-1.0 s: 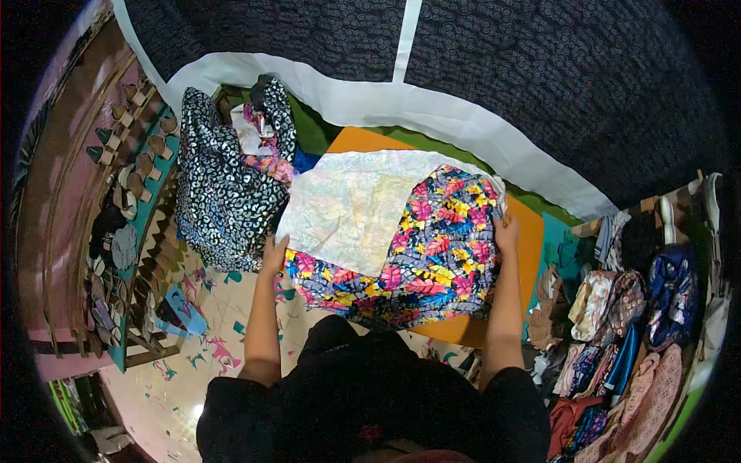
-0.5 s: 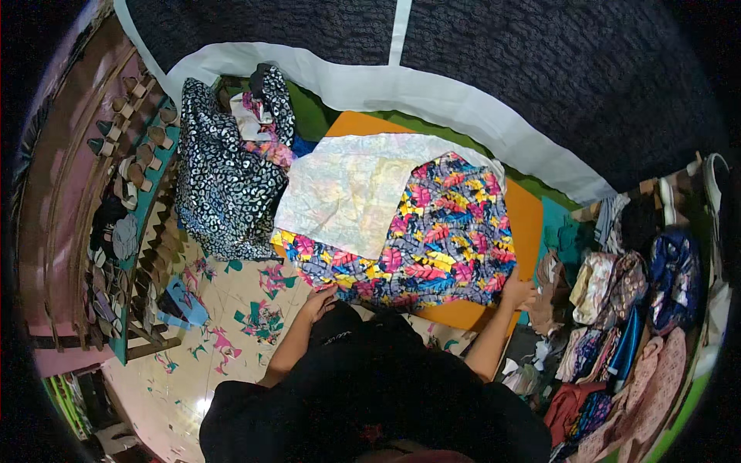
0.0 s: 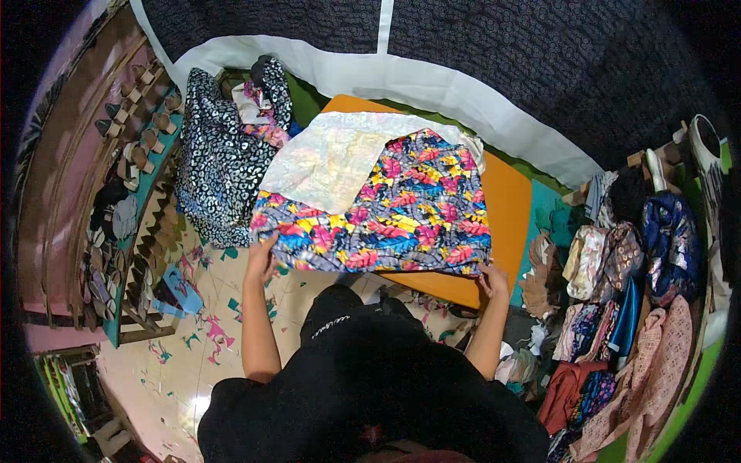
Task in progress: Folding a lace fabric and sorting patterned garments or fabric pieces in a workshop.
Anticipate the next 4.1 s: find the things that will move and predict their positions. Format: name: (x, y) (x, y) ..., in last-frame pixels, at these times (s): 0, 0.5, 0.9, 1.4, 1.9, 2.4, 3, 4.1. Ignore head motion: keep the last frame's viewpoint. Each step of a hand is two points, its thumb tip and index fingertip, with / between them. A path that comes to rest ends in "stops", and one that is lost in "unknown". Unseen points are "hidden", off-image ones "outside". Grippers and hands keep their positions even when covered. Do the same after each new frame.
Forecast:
colorful floral garment with white reverse side: (373, 199) (377, 216) (374, 222) (382, 225) (378, 211) (379, 211) (369, 202) (394, 201)
left hand: (273, 235)/(275, 230) (273, 255)/(269, 245) (247, 261)/(257, 259) (252, 202)/(264, 200) (308, 205)/(291, 188) (281, 181)/(274, 181) (274, 188)/(261, 186) (316, 163)/(311, 155)
right hand: (485, 261)/(488, 258) (496, 298)/(495, 294) (512, 294)/(506, 283) (545, 235)/(538, 232) (474, 204)/(496, 207) (473, 203)/(480, 210) (464, 179)/(487, 172) (420, 227)/(437, 212)

